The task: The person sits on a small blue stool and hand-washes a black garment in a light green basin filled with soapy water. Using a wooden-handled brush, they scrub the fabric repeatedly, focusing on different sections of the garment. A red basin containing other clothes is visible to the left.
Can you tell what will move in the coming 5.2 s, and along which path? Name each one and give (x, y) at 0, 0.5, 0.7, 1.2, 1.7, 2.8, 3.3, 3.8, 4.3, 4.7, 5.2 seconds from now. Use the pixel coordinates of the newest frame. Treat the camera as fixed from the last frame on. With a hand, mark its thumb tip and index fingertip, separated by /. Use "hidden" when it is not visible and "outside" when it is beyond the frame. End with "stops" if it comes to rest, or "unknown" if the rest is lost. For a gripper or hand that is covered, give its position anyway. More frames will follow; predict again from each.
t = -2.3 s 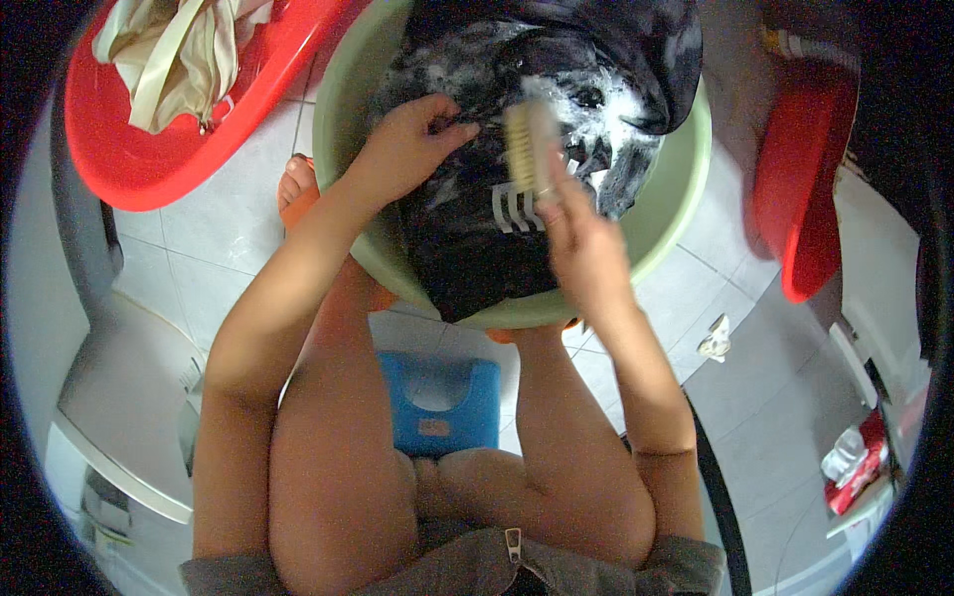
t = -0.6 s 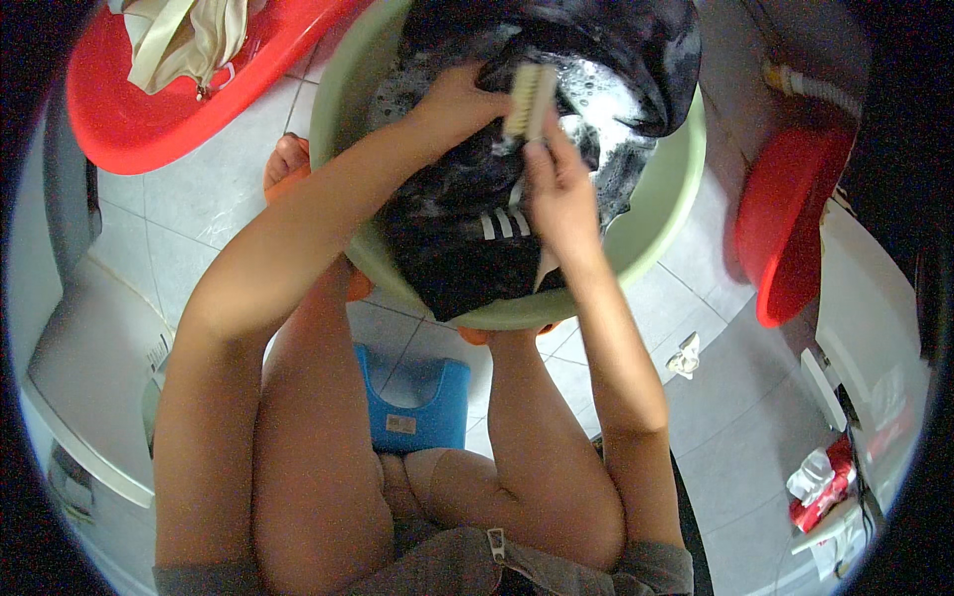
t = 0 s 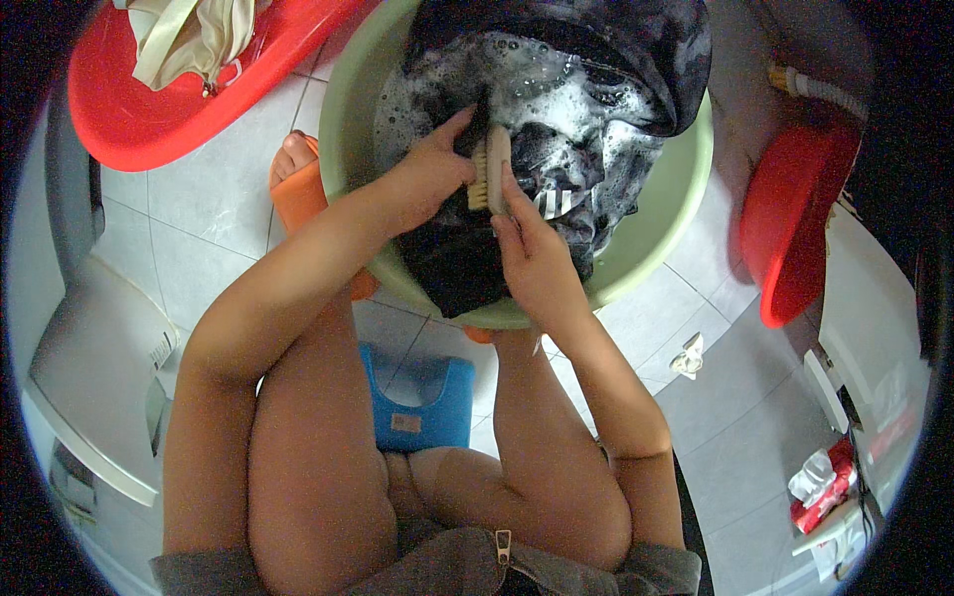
wooden-handled scrub brush: (493, 186) (585, 152) (521, 205) (563, 157) (522, 123) (505, 120) (526, 116) (517, 121) (500, 151) (497, 172) (515, 142)
black garment with white stripes: (514, 182) (514, 193) (519, 190) (510, 182) (500, 182) (498, 184) (506, 187) (502, 187) (496, 191) (499, 194) (498, 185)
left hand: (486, 175)/(479, 113) (515, 160)/(534, 157) (525, 157)/(524, 164) (485, 142)/(482, 96) (485, 98)/(503, 120) (487, 134)/(505, 90) (492, 156)/(506, 103) (488, 169)/(506, 105) (480, 158)/(501, 100) stops
right hand: (502, 214)/(507, 166) (575, 170)/(587, 140) (523, 236)/(537, 195) (552, 189)/(573, 146) (517, 151)/(532, 111) (508, 139)/(520, 104) (520, 133)/(535, 98) (517, 143)/(532, 103) (505, 183)/(518, 133) (507, 194)/(518, 147) (517, 168)/(526, 128)

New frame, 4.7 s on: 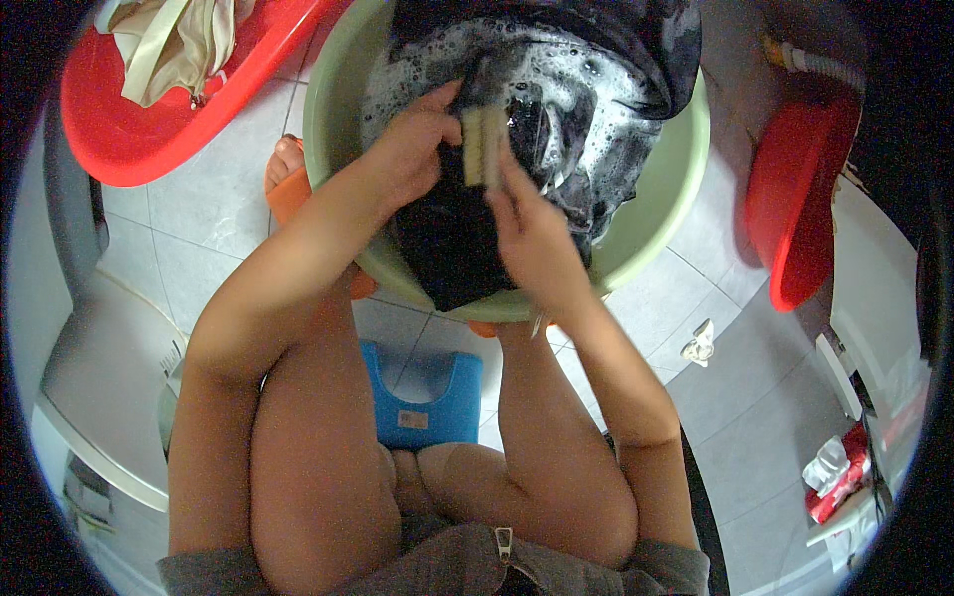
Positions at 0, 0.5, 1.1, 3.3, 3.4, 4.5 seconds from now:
wooden-handled scrub brush: (487, 164) (505, 132) (496, 144) (477, 189) (485, 168) (475, 154)
black garment with white stripes: (492, 186) (490, 177) (490, 180) (511, 169) (517, 165) (517, 164)
left hand: (465, 141)/(485, 87) (466, 147)/(487, 91) (463, 154)/(486, 99) (456, 63)/(493, 85) (462, 65)/(498, 87) (446, 70)/(490, 83)
right hand: (499, 186)/(508, 137) (508, 158)/(515, 117) (505, 173)/(513, 125) (490, 216)/(499, 162) (494, 202)/(505, 148) (491, 183)/(501, 131)

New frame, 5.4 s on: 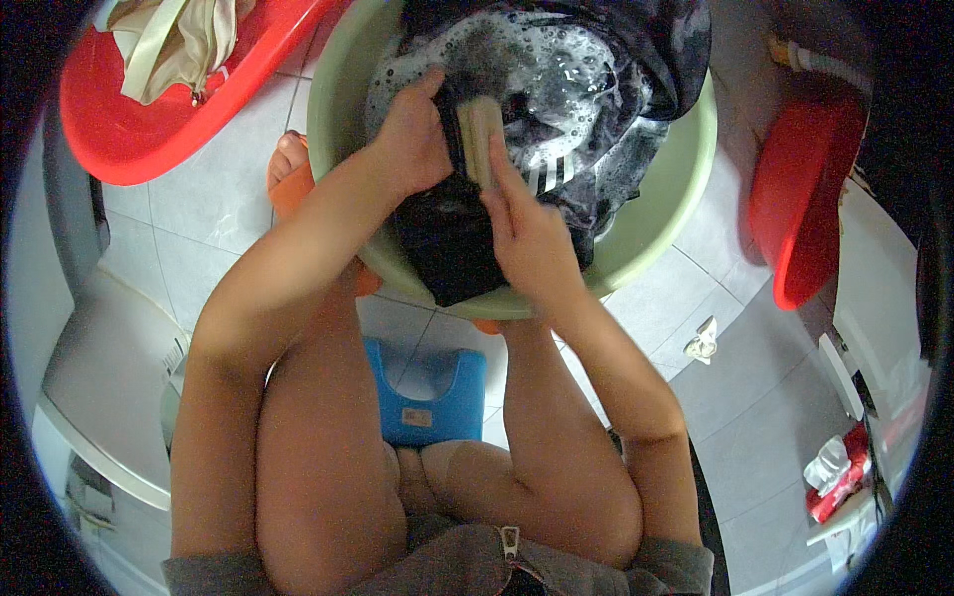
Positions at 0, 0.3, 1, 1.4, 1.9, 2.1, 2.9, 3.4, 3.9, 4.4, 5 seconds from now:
wooden-handled scrub brush: (484, 158) (507, 132) (460, 109) (482, 182) (462, 125) (476, 167) (471, 114) (593, 156) (472, 165) (491, 179) (483, 141)
black garment with white stripes: (522, 164) (494, 172) (505, 167) (517, 165) (508, 165) (518, 164) (508, 166) (506, 171) (516, 167) stops
left hand: (440, 70)/(490, 81) (441, 71)/(496, 79) (432, 76)/(466, 78) (439, 74)/(478, 70) (438, 85)/(480, 83) (439, 81)/(480, 77) (442, 83)/(482, 81) (482, 95)/(488, 88) (454, 92)/(484, 99) (464, 99)/(498, 103) (460, 102)/(487, 110)
right hand: (491, 195)/(498, 140) (509, 160)/(522, 113) (471, 141)/(476, 94) (496, 216)/(499, 167) (478, 160)/(484, 107) (485, 205)/(491, 151) (481, 149)/(488, 96) (582, 180)/(603, 141) (480, 191)/(496, 139) (495, 211)/(510, 158) (487, 174)/(499, 121)

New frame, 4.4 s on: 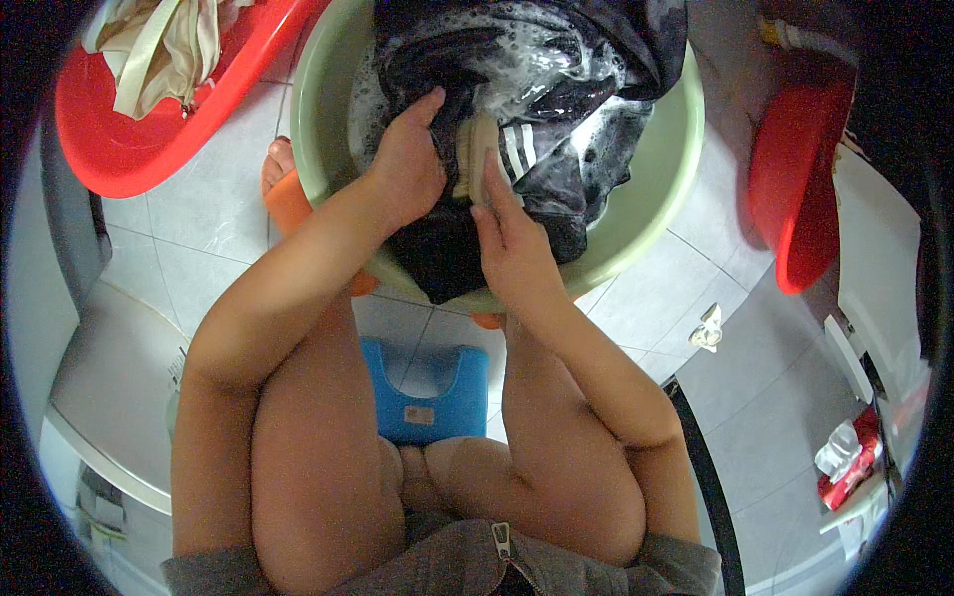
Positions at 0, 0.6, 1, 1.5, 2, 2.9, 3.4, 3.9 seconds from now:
wooden-handled scrub brush: (480, 171) (470, 133) (461, 168) (567, 135) (574, 149) (503, 113) (511, 96) (502, 99)
black garment with white stripes: (510, 164) (510, 158) (508, 162) (485, 157) (497, 163) (480, 177) (474, 173) (465, 171)
left hand: (450, 93)/(485, 96) (446, 97)/(475, 104) (440, 95)/(466, 98) (411, 145)/(421, 143) (555, 98)/(545, 42) (476, 103)/(492, 91) (470, 83)/(485, 89) (462, 85)/(480, 85)
right hand: (486, 203)/(499, 150) (475, 166)/(484, 113) (470, 201)/(476, 151) (563, 163)/(582, 127) (570, 184)/(583, 153) (499, 145)/(522, 102) (503, 118)/(537, 79) (494, 131)/(517, 90)

